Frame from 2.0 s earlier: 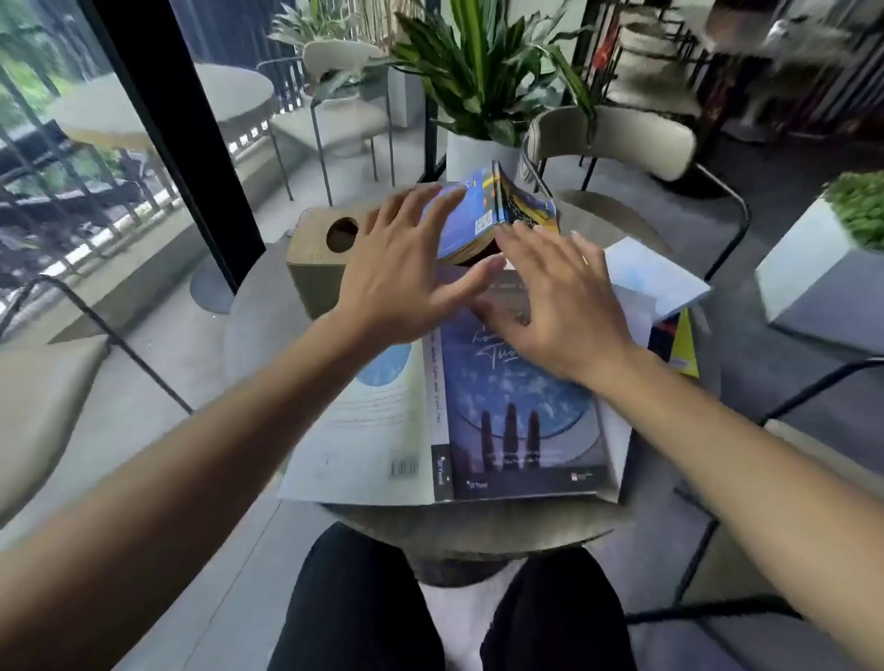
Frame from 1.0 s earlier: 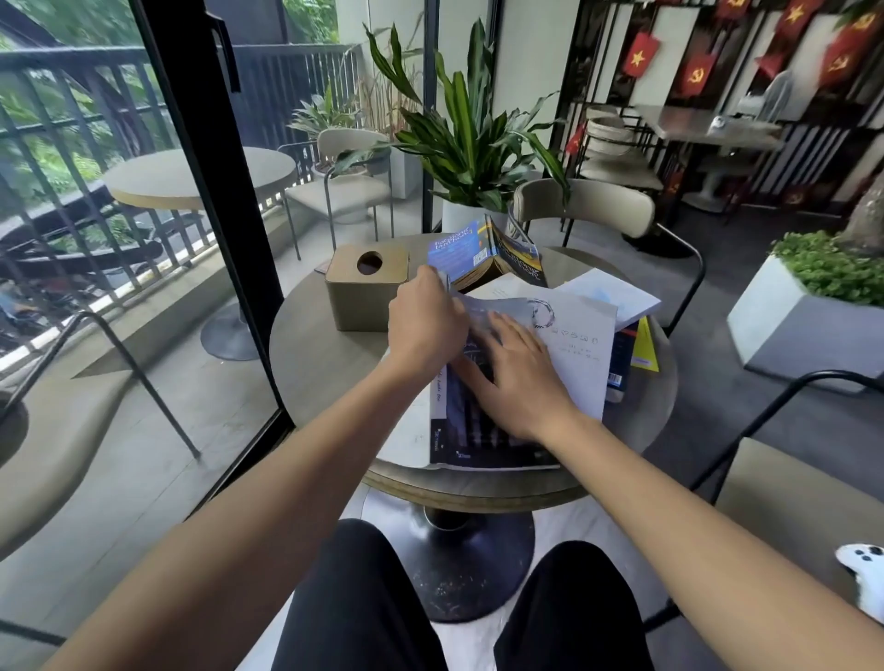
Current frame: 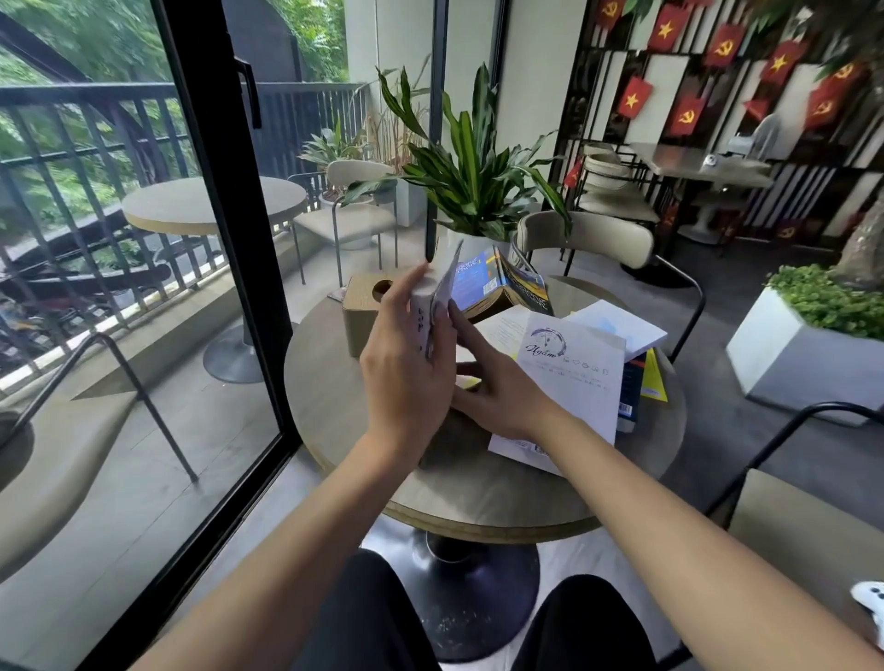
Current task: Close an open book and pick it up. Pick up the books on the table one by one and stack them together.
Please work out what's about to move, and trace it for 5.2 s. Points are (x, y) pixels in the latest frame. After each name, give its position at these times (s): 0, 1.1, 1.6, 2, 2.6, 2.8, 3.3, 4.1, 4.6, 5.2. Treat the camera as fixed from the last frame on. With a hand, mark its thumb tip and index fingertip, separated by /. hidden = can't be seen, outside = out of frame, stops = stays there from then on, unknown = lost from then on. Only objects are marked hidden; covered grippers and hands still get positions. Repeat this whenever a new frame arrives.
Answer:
white book with dark blue illustrated front cover: (435, 311) (432, 325) (434, 324) (427, 322) (428, 323) (433, 319) (424, 323) (432, 326) (425, 322) (423, 325)
white book with round logo: (566, 380) (558, 395) (559, 392) (510, 324) (455, 332) (451, 331) (441, 333) (449, 338) (441, 334) (439, 337)
white book with yellow band: (495, 333) (495, 333) (495, 333) (495, 333) (495, 333) (495, 333) (499, 364) (504, 364) (510, 342) (471, 361)
left hand: (433, 302)/(413, 265) (436, 384)/(421, 365) (436, 383)/(423, 359) (423, 373)/(411, 349) (443, 371)/(408, 312) (468, 393)/(411, 307) (453, 390)/(405, 312) (456, 388)/(408, 310) (452, 391)/(409, 315) (469, 371)/(409, 312)
right hand: (429, 383)/(449, 300) (500, 385)/(578, 355) (558, 374)/(612, 361) (532, 314)/(555, 295) (444, 347)/(446, 316) (439, 351)/(442, 314) (484, 361)/(520, 350) (490, 376)/(496, 368) (506, 360)/(519, 357) (468, 404)/(483, 374)

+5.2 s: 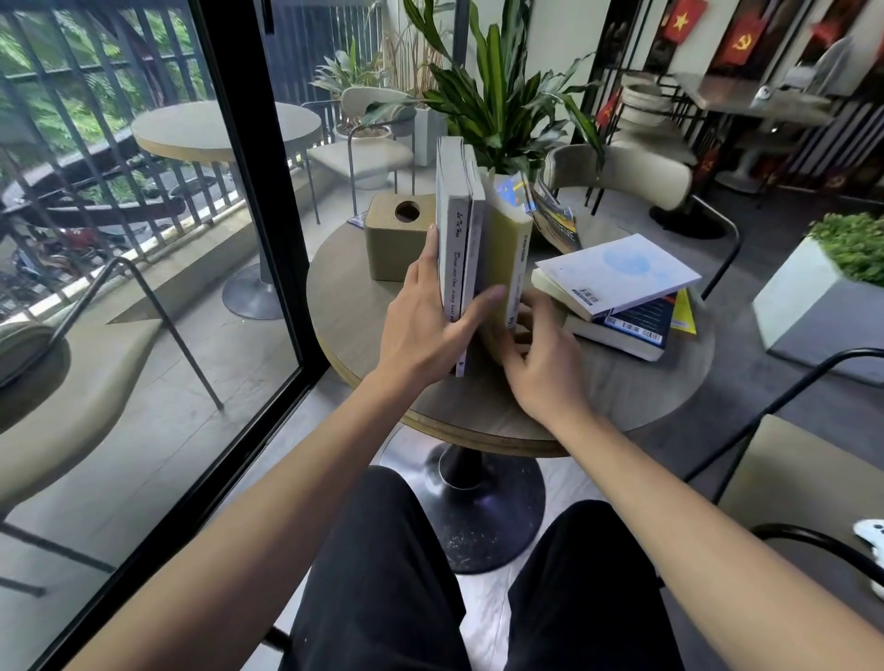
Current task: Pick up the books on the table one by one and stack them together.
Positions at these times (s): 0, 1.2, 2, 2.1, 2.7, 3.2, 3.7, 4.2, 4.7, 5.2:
white book with dark blue illustrated front cover: (452, 235) (486, 203) (488, 203) (488, 202) (461, 204) (471, 203) (470, 203) (476, 201) stops
white book with round logo: (472, 238) (501, 206) (502, 206) (502, 205) (476, 207) (485, 206) (485, 205) (490, 204) stops
white book with yellow band: (508, 256) (515, 217) (516, 214) (516, 212) (496, 212) (501, 214) (502, 215) stops
bright blue paperback: (539, 208) (539, 208) (539, 208) (539, 208) (532, 139) (534, 155) (547, 130) (540, 104) (551, 134) (543, 169)
left hand: (498, 283)/(436, 226) (540, 256)/(479, 203) (521, 250)/(473, 206) (519, 251)/(472, 208) (507, 247)/(463, 224) (509, 248)/(464, 221) (509, 250)/(465, 221) (512, 245)/(464, 214) (515, 248)/(466, 212) (515, 246)/(471, 211)
right hand: (494, 321)/(511, 292) (466, 318)/(490, 250) (516, 306)/(534, 225) (538, 273)/(550, 202) (518, 204)/(549, 171) (522, 232)/(529, 232) (586, 180)/(589, 187) (552, 227)/(562, 220) (545, 276)/(557, 248) (514, 303)/(523, 263)

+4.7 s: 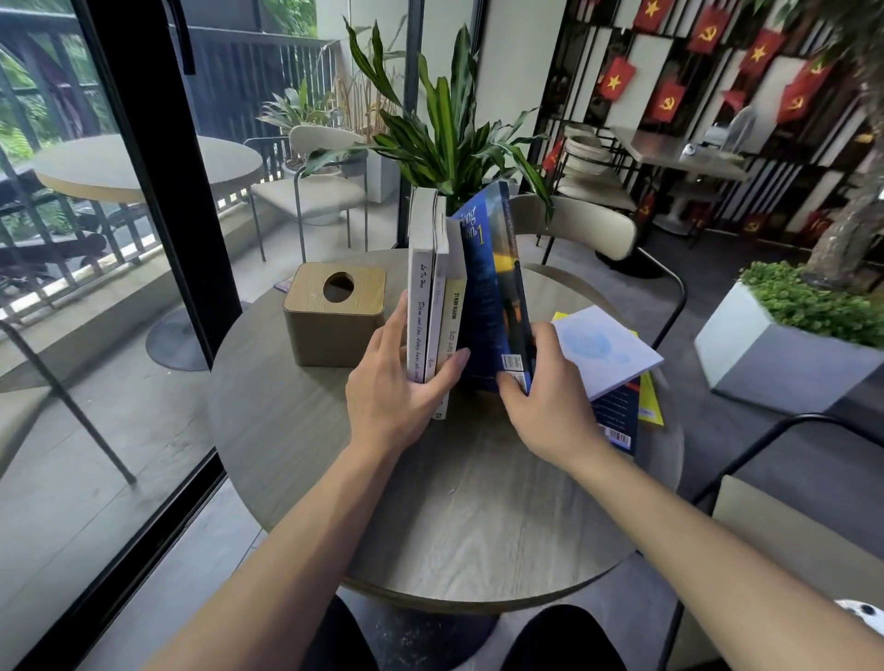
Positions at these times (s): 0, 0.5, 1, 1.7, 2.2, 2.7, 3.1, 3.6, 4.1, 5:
bright blue paperback: (495, 291) (482, 309) (484, 300) (475, 304) stops
pale lavender book with blue circle: (594, 353) (594, 353) (594, 353) (594, 353) (581, 360) (570, 356) (565, 354) (560, 328) (518, 312) (500, 306)
left hand: (462, 345)/(406, 294) (462, 344)/(411, 293) (483, 367)/(415, 295) (476, 362)/(409, 300) (476, 361)/(414, 303) (477, 362)/(413, 306) (478, 363)/(414, 308) (476, 363)/(411, 303) (477, 363)/(409, 297) (491, 376)/(412, 296)
right hand: (498, 369)/(511, 340) (464, 397)/(473, 348) (442, 425)/(431, 358) (539, 378)/(556, 357) (559, 364)/(623, 355) (582, 336)/(632, 346) (590, 333)/(615, 342) (596, 269)/(615, 264) (511, 271)/(531, 243) (486, 289)/(493, 245)

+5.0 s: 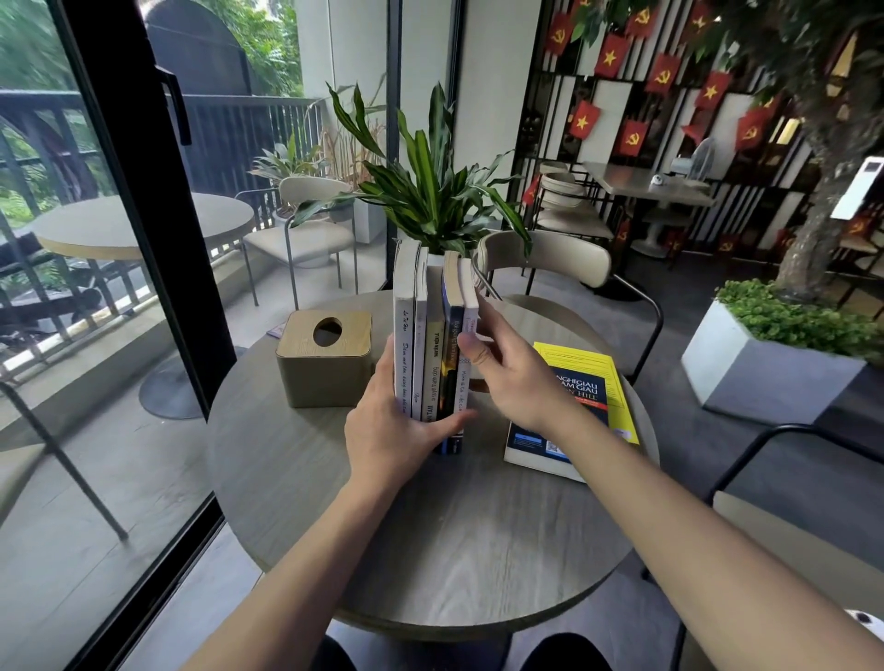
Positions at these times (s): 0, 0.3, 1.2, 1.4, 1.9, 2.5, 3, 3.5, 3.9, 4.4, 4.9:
thick dark navy book with red stripe: (555, 422) (555, 422) (559, 412) (549, 407) (514, 353) (485, 366) stops
left hand: (471, 407)/(395, 337) (470, 406)/(396, 340) (473, 406)/(405, 349) (471, 405)/(400, 346) (473, 408)/(396, 338) (479, 409)/(405, 334) (481, 413)/(397, 335) (486, 408)/(400, 337) stops
right hand: (458, 329)/(465, 288) (484, 359)/(491, 311) (518, 410)/(574, 400) (539, 399)/(586, 393) (524, 353)/(547, 319) (487, 352)/(491, 305) (453, 379)/(495, 301) (447, 370)/(495, 287) (545, 359)/(566, 322) (552, 402)/(602, 378) (555, 406)/(599, 400)

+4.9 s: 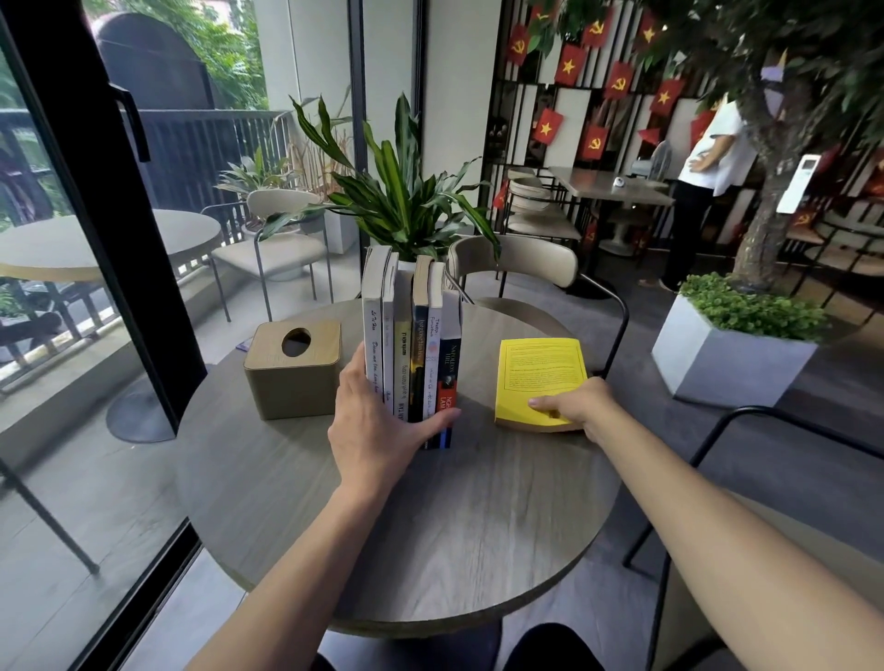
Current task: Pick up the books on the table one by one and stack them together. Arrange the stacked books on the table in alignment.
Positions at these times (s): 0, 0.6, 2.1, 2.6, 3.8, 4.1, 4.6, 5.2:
yellow book: (540, 382) (498, 313) (464, 352) stops
tan tissue box: (294, 367) (294, 367) (294, 367) (294, 367) (290, 357) (310, 359) (310, 361) (317, 362)
left hand: (457, 410)/(368, 343) (452, 411)/(368, 345) (402, 430)/(378, 336) (405, 427)/(384, 335) (396, 422)/(369, 348) (407, 421)/(378, 354) (401, 421)/(360, 345) (409, 418)/(373, 372)
right hand: (525, 402)/(566, 394) (519, 347)/(528, 329) (436, 430)/(451, 350) (421, 426)/(438, 366) (427, 423)/(441, 356) (428, 421)/(441, 363) (438, 426)/(444, 368) (442, 427)/(442, 385)

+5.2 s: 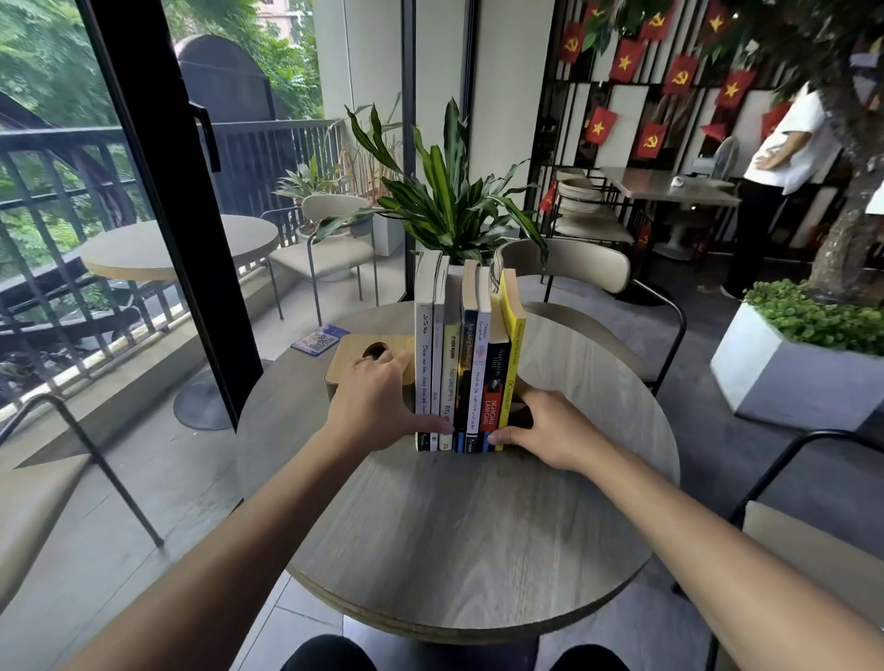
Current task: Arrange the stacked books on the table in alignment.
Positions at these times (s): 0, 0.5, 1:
left hand: (454, 423)/(419, 376) (457, 421)/(406, 344) (453, 403)/(394, 334)
right hand: (486, 434)/(487, 392) (481, 443)/(510, 350) (487, 429)/(524, 340)

